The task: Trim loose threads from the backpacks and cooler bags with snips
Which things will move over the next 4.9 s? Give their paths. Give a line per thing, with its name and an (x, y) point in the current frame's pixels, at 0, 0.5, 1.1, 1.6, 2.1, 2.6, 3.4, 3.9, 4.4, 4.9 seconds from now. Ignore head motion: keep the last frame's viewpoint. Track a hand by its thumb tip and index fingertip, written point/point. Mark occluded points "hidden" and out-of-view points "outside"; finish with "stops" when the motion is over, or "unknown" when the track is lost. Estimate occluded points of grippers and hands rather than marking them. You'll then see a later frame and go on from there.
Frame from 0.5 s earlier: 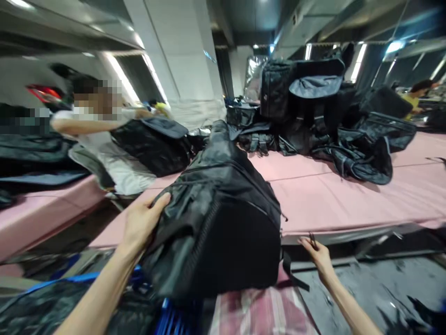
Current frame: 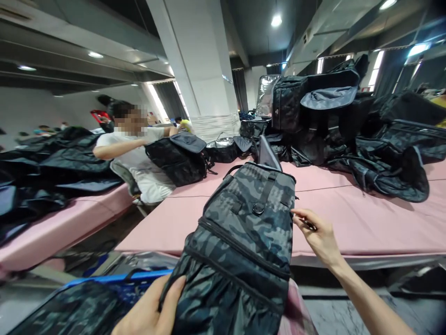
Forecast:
camouflage backpack: (240, 251) (247, 255) (244, 251) (244, 251) (242, 252) (241, 251) (241, 245) (234, 250) (231, 264) (205, 297)
small black thread snips: (308, 224) (278, 211) (268, 218) (269, 215) (281, 215) (262, 224) (276, 189) (272, 187) (282, 192) (240, 242)
right hand: (297, 221)/(292, 215) (267, 212)/(268, 197) (273, 219)/(273, 216) (274, 214)/(273, 215) (287, 220)/(284, 217) (271, 225)/(269, 223) (276, 191)/(277, 189) (271, 187)/(275, 190) (279, 196)/(280, 193) (253, 241)/(252, 238)

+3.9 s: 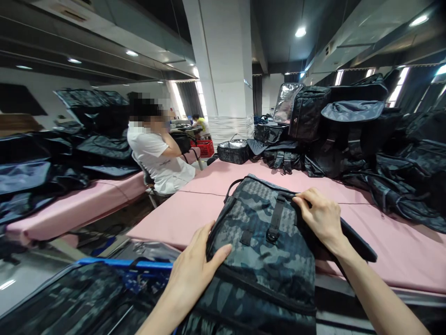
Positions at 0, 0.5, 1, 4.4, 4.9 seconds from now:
camouflage backpack: (261, 261) (256, 274) (236, 310) hidden hidden
small black thread snips: (296, 197) (309, 205) (264, 252) hidden hidden
left hand: (222, 241)/(214, 222) (228, 220)/(225, 223) (207, 233)/(197, 247) (160, 301)/(166, 298) unknown
right hand: (296, 197)/(299, 200) (306, 208)/(305, 205) (279, 253)/(277, 250) unknown

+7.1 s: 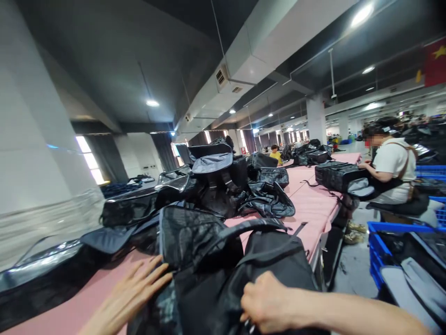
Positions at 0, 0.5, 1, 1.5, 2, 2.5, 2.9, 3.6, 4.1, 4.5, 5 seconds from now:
camouflage backpack: (226, 274) (209, 302) (212, 307) (217, 297) (212, 298) (216, 300) (210, 313) (215, 309) (207, 313) (190, 330) (187, 327)
small black thread snips: hidden hidden (279, 261) (273, 272) (261, 321) (262, 245) (251, 253) (284, 258) (245, 311) outside outside
right hand: (245, 316)/(255, 310) outside (274, 260)/(278, 269) (265, 283)/(270, 288) (254, 334)/outside (256, 251)/(260, 253) (239, 262)/(243, 265) (275, 268)/(277, 269) (242, 317)/(242, 307) outside outside

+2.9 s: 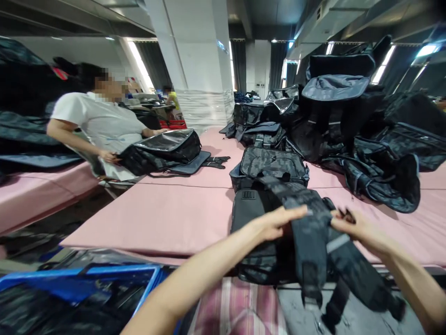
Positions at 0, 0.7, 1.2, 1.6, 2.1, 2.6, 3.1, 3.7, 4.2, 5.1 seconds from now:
camouflage backpack: (282, 219) (279, 214) (280, 216) (269, 216) (268, 213) (275, 213) (281, 216) stops
small black thread snips: (346, 216) (373, 248) (307, 243) (238, 241) (241, 238) (279, 237) (248, 234) (255, 236) (249, 243) (283, 232)
left hand: (310, 199)/(312, 204) (221, 240)/(221, 243) (233, 249)/(232, 248) (220, 243)/(221, 246) (212, 241)/(213, 233) (244, 234)/(244, 238) (236, 229)/(236, 237) (238, 242)/(239, 244) (228, 246)/(231, 247) (232, 253)/(229, 246)
right hand: (329, 212)/(326, 215) (353, 244)/(352, 245) (304, 245)/(304, 237) (240, 246)/(243, 241) (246, 239)/(248, 238) (279, 241)/(281, 237) (250, 234)/(250, 232) (260, 236)/(260, 234) (252, 245)/(253, 243) (288, 239)/(286, 235)

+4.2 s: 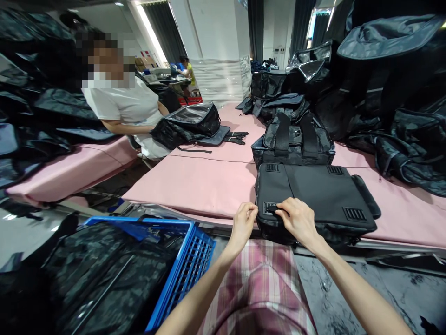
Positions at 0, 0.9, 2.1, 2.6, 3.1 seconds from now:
camouflage backpack: (310, 186) (308, 186) (320, 191) (306, 194) (287, 202)
small black thread snips: (273, 208) (308, 201) (380, 245) (382, 231) (384, 226)
left hand: (254, 209)/(257, 210) (258, 215)/(255, 211) (254, 177)/(260, 177) (266, 206)/(264, 204) (250, 198)/(245, 194)
right hand: (277, 210)/(277, 209) (313, 207)/(311, 204) (372, 244)/(372, 238) (372, 226)/(366, 229) (369, 222)/(367, 230)

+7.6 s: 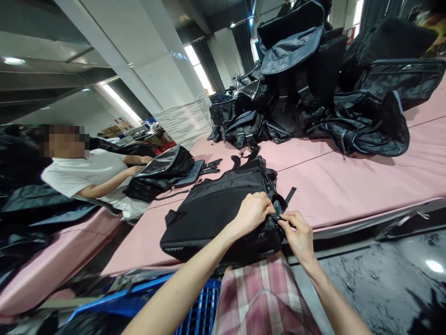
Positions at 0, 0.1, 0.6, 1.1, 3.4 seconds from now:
camouflage backpack: (223, 212) (223, 212) (223, 212) (227, 213) (207, 243)
small black thread snips: (280, 217) (280, 216) (282, 217) (275, 202) (270, 257)
left hand: (273, 208)/(271, 212) (273, 207)/(271, 212) (274, 204)/(274, 210) (160, 212)/(173, 220) (157, 297)/(166, 297)
right hand: (281, 220)/(279, 218) (281, 220)/(280, 218) (286, 219)/(284, 218) (269, 202)/(274, 205) (251, 252)/(262, 240)

